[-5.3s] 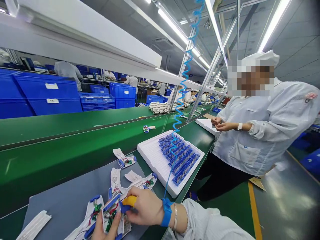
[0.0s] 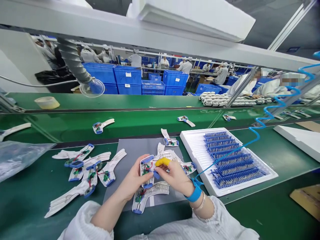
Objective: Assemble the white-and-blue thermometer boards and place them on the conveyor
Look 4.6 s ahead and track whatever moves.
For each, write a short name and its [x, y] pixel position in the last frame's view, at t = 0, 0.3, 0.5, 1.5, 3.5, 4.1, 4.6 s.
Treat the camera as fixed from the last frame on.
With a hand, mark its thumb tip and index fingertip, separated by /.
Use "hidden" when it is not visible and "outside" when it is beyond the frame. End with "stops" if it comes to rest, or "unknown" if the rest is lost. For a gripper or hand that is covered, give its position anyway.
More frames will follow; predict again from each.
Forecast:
white-and-blue thermometer board: [149, 168] [147, 170] [142, 166] [143, 171] hidden hidden [175, 116]
white-and-blue thermometer board: [102, 126] [102, 126] [102, 126] [102, 126] hidden hidden [65, 163]
small blue plastic part: [157, 174] [156, 173] [152, 168] [150, 171] hidden hidden hidden
left hand: [154, 172]/[150, 156] [152, 172]/[148, 157] [147, 170]/[141, 155] [149, 170]/[144, 162] unknown
right hand: [157, 169]/[154, 169] [155, 168]/[152, 169] [150, 170]/[151, 161] [152, 178]/[151, 172] unknown

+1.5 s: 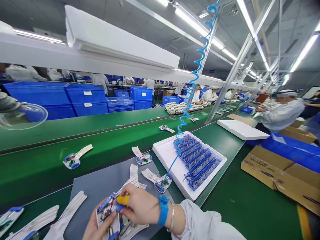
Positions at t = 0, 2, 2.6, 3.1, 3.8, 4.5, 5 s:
white-and-blue thermometer board: [110, 210] hidden hidden [143, 130] stops
white-and-blue thermometer board: [76, 157] hidden hidden [107, 186] [95, 213] [94, 213] [97, 210]

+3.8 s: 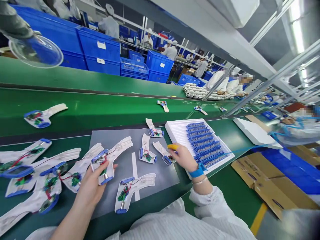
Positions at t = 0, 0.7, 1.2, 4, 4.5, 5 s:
white-and-blue thermometer board: [107, 162] [113, 161] [115, 161] [183, 109] stops
white-and-blue thermometer board: [42, 117] [42, 117] [42, 117] [125, 113] [110, 168] [117, 167]
left hand: [111, 160]/[108, 151] [113, 161]/[110, 152] [116, 162]/[113, 153] [113, 160]/[111, 157] [121, 164]/[114, 156] [128, 167]/[119, 160]
right hand: [171, 150]/[169, 148] [193, 161]/[191, 161] [192, 153]/[189, 153] [124, 116]/[124, 113] [148, 161]/[143, 155] [189, 127]/[188, 125]

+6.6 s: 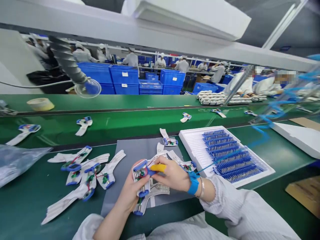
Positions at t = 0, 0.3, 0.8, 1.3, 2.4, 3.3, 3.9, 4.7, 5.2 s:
white-and-blue thermometer board: [142, 177] [138, 175] [134, 142] [151, 115] [183, 120] stops
white-and-blue thermometer board: [83, 125] [83, 125] [83, 125] [98, 116] [120, 161] stops
white-and-blue thermometer board: [161, 156] [161, 156] [161, 156] [161, 156] [161, 156] [153, 150] [160, 161] [145, 166] [143, 168]
small blue plastic part: [151, 171] [147, 170] [140, 142] hidden hidden hidden hidden hidden hidden
small blue plastic part: hidden hidden hidden hidden hidden hidden [174, 174] [154, 166] [152, 167]
left hand: [150, 173]/[143, 160] [147, 172]/[139, 160] [131, 149]/[121, 135] [117, 119]/[116, 118] [152, 165]/[147, 157] [150, 153]/[139, 140] [158, 166]/[154, 153] [151, 163]/[146, 153] [149, 167]/[142, 156]
right hand: [153, 176]/[150, 170] [150, 176]/[148, 168] [146, 134]/[145, 137] [153, 122]/[153, 122] [216, 136]/[212, 134] unknown

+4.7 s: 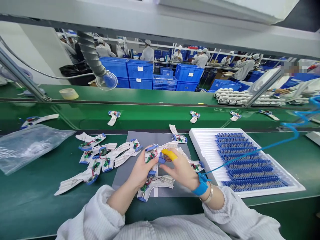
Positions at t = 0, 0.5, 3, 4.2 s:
white-and-blue thermometer board: [153, 157] [151, 159] [186, 116] [186, 116]
white-and-blue thermometer board: [151, 185] [151, 185] hidden [150, 164]
small blue plastic part: hidden hidden [202, 172] [158, 164]
right hand: [161, 164]/[160, 153] [160, 163]/[157, 158] [204, 170]/[200, 170] [158, 168]/[155, 160]

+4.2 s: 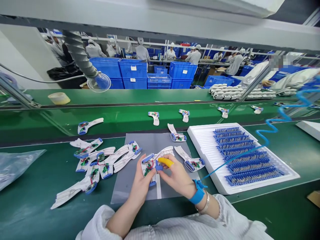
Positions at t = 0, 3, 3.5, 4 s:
white-and-blue thermometer board: [151, 167] [216, 114] stops
white-and-blue thermometer board: [154, 117] [154, 117] [154, 117] [158, 157]
right hand: [160, 171]/[156, 163] [210, 128]/[211, 126] unknown

